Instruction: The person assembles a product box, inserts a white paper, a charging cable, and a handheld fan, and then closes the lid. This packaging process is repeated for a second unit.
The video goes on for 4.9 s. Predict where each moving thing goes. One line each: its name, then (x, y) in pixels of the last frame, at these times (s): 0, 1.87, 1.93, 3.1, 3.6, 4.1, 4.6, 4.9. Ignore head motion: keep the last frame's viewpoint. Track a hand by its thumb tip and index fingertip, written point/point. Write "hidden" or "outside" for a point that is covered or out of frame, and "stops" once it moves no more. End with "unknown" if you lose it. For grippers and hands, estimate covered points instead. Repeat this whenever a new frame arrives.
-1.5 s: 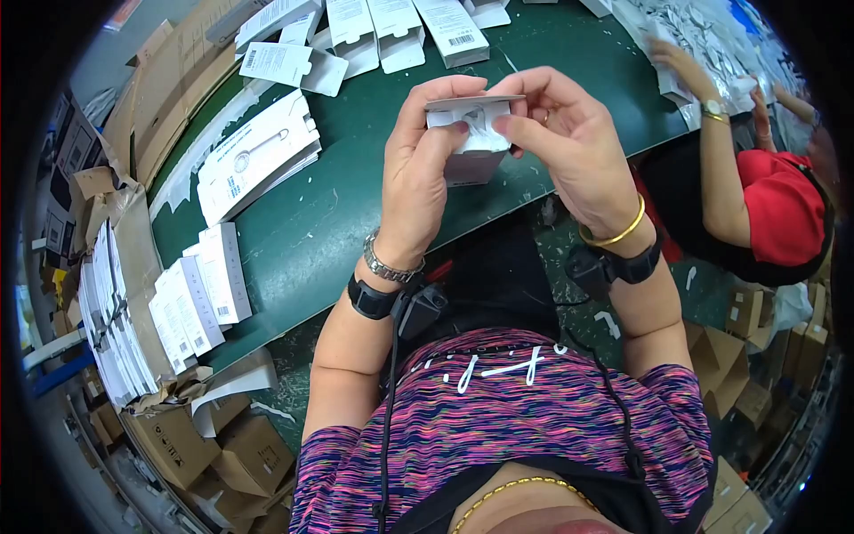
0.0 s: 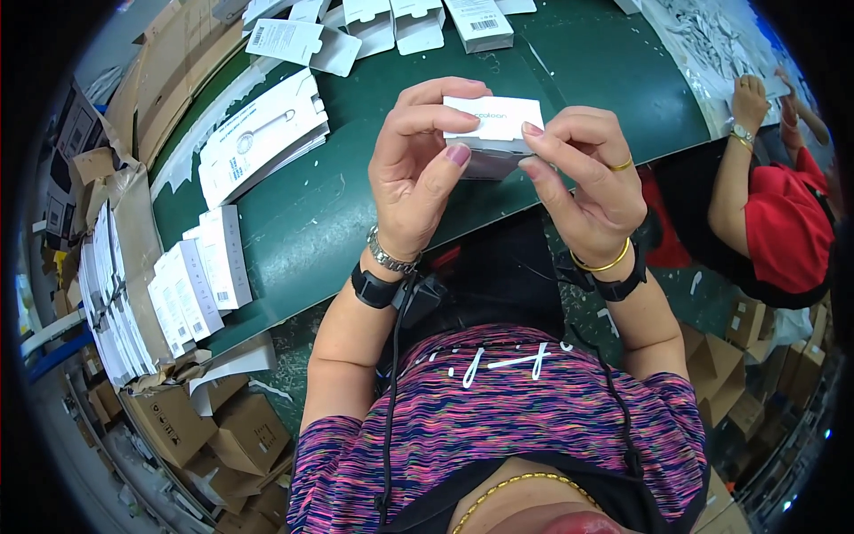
white product box: (491, 133) (492, 130) (491, 130) (485, 136) (477, 142) (202, 261) (203, 270) (203, 270)
white product box: hidden hidden hidden (592, 47) (592, 47) (592, 47) (599, 70) (490, 155)
left hand: (460, 146)/(468, 119) (482, 156)/(479, 121) (484, 157)/(480, 122) (479, 143)/(478, 115) (503, 172)/(457, 100) (213, 262)/(180, 248) (432, 203)/(404, 142) (492, 166)/(450, 95)
right hand: (531, 158)/(527, 133) (505, 156)/(524, 143) (505, 156)/(526, 137) (504, 144)/(530, 124) (515, 107)/(537, 85) (645, 91)/(696, 83) (521, 101)/(583, 40) (467, 195)/(531, 118)

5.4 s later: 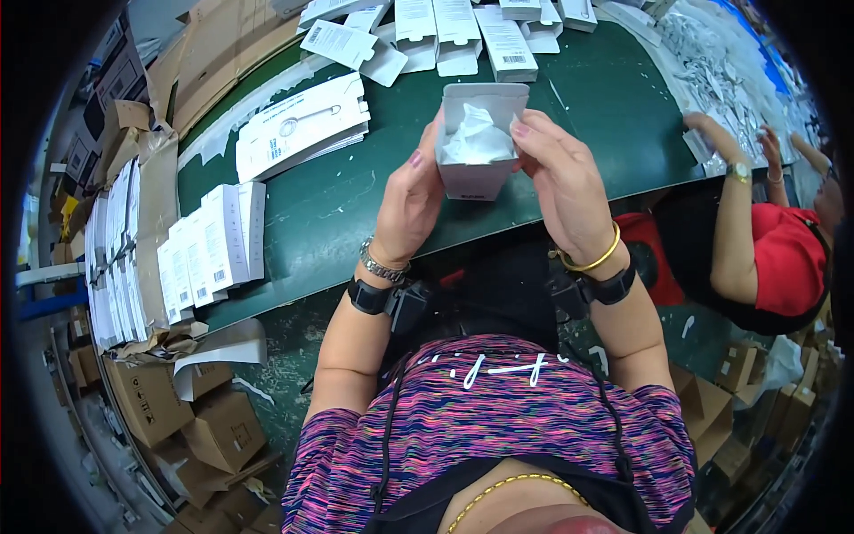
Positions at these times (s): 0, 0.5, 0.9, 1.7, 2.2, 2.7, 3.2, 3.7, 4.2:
white product box: (478, 147) (472, 131) (451, 156) (477, 125) (491, 115) (560, 91) (569, 104) (560, 96) (500, 114)
left hand: (427, 156)/(453, 110) (471, 141)/(489, 121) (476, 135)/(496, 99) (464, 159)/(482, 97) (472, 162)/(496, 116) (465, 156)/(482, 116) (462, 166)/(475, 151) (490, 166)/(498, 148) (496, 170)/(495, 145)
right hand: (522, 132)/(497, 119) (496, 146)/(497, 113) (516, 160)/(503, 121) (531, 152)/(535, 125) (537, 162)/(537, 133) (539, 157)/(533, 143) (527, 168)/(519, 147) (515, 175)/(527, 149) (511, 167)/(526, 162)

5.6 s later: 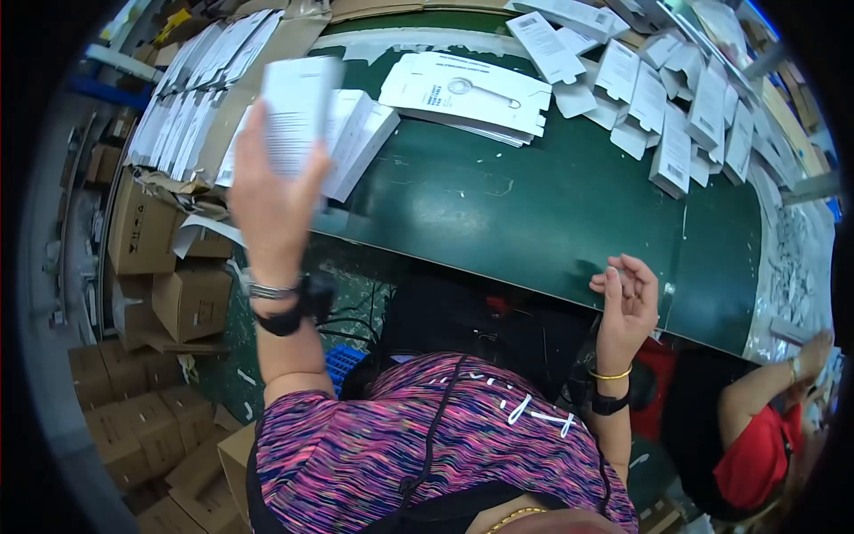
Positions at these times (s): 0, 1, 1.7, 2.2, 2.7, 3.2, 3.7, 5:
white product box with open flap: (547, 53) (547, 53) (547, 53) (525, 62) (577, 65) (663, 231) (623, 209) (627, 219)
left hand: (319, 142)/(263, 102) (521, 142)/(553, 106) (488, 60)/(544, 43) (480, 68)/(528, 46) (537, 69)/(585, 53) (627, 265)/(676, 214) (606, 241)/(635, 187) (616, 248)/(643, 197)
right hand: (612, 274)/(623, 255) (676, 290)/(680, 288) (663, 285)/(670, 285) (664, 283)/(665, 285) (671, 278)/(674, 276) (683, 255)/(677, 239) (742, 268)/(743, 265) (748, 276)/(742, 268)

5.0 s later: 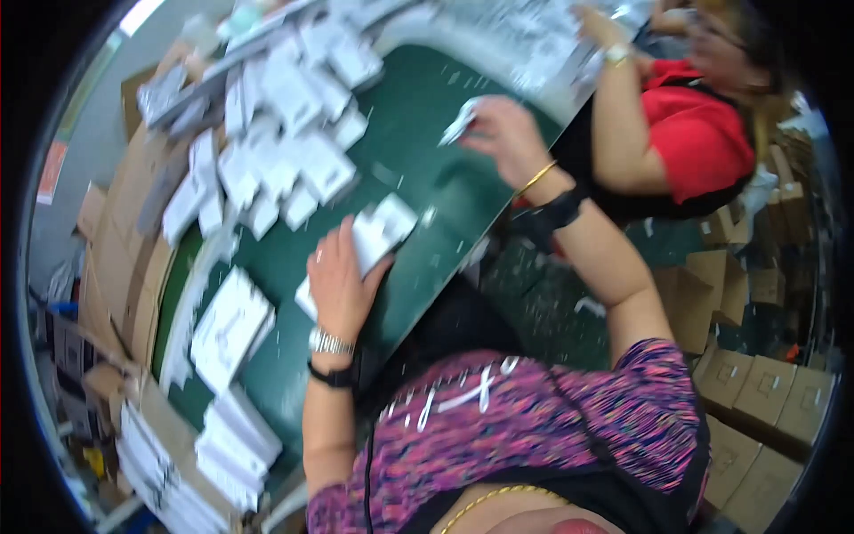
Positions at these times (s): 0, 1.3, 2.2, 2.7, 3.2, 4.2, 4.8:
white product box: hidden (416, 146) (416, 146) (397, 206) (391, 234) stops
white product box with open flap: (354, 256) (355, 298) (307, 289) (304, 296) stops
coiled white charging cable: (460, 121) (476, 231) (468, 150) stops
left hand: (386, 258)/(348, 218) (386, 299)/(350, 263) (330, 273)/(285, 250) (406, 243)/(361, 206) (366, 260)/(355, 218) (382, 247)/(378, 213) (387, 238)/(383, 206)
right hand: (477, 104)/(468, 106) (482, 238)/(476, 223) (458, 163)/(459, 103) (405, 240)/(420, 171) (414, 227)/(402, 204) (395, 233)/(397, 206) (399, 226)/(398, 200)

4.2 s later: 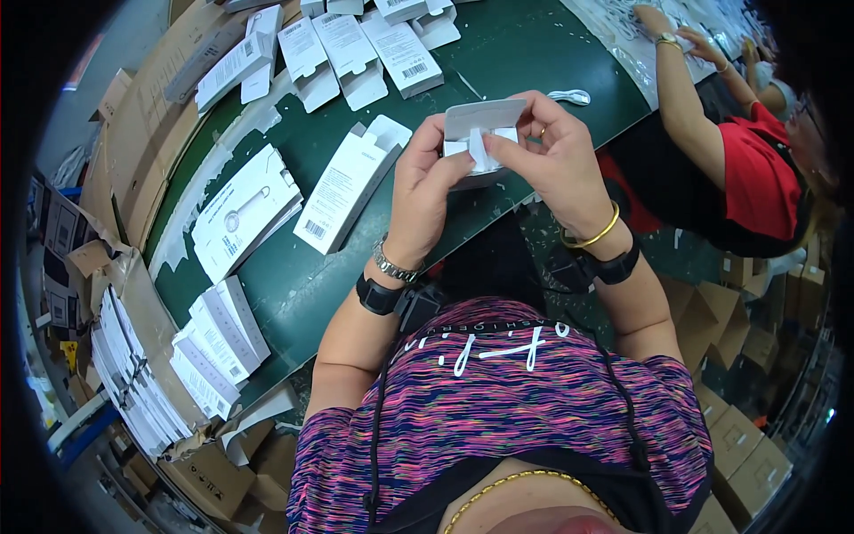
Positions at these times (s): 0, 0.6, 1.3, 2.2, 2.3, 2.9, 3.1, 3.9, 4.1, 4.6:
white product box: (480, 147) (481, 147) (478, 157) (480, 155) (480, 154) (483, 154) (484, 152) (481, 155) (485, 150) (447, 190)
left hand: (467, 154)/(472, 119) (477, 146)/(479, 113) (461, 133)/(485, 117) (447, 161)/(453, 119) (448, 164)/(452, 122) (460, 179)/(468, 169) (461, 173)/(466, 160) (474, 181)/(465, 158) (475, 170)/(467, 152) (466, 228)/(401, 146)
right hand: (485, 145)/(493, 120) (488, 140)/(494, 114) (511, 169)/(504, 136) (513, 160)/(505, 142) (514, 161)/(505, 142) (521, 176)/(508, 155) (502, 178)/(498, 157) (493, 174)/(515, 159) (494, 163)/(510, 144) (472, 155)/(471, 140)

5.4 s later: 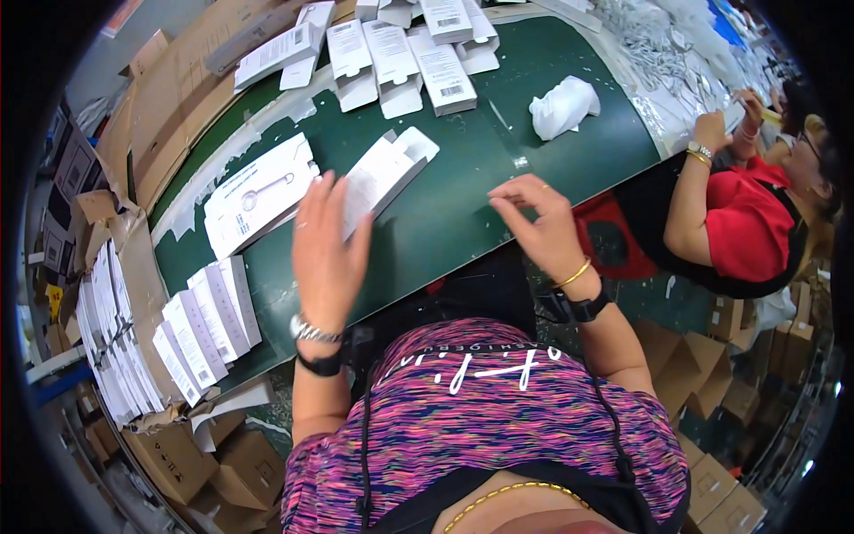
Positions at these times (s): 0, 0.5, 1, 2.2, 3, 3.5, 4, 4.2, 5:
white product box with open flap: (378, 179) (379, 179) (385, 180) (429, 168) (430, 223) (442, 214) (426, 202) (417, 202) (420, 211)
coiled white charging cable: hidden hidden hidden hidden (574, 96) (574, 96) (575, 95) (521, 128) hidden
handheld fan in white wrapping: (563, 107) (563, 107) (544, 111) (577, 104) (519, 210) (502, 218) (493, 195) stops
left hand: (360, 217)/(335, 184) (378, 213)/(354, 166) (378, 215)/(356, 166) (416, 203)/(397, 150) (425, 252)/(421, 197) (436, 244)/(431, 189) (423, 231)/(414, 178) (433, 229)/(421, 176) (439, 240)/(415, 187)
right hand: (496, 205)/(493, 197) (584, 122)/(581, 88) (566, 132)/(564, 109) (592, 132)/(586, 117) (550, 231)/(531, 193) (509, 234)/(488, 205) (582, 107)/(584, 93) (558, 129)/(553, 113) (515, 204)/(512, 185)

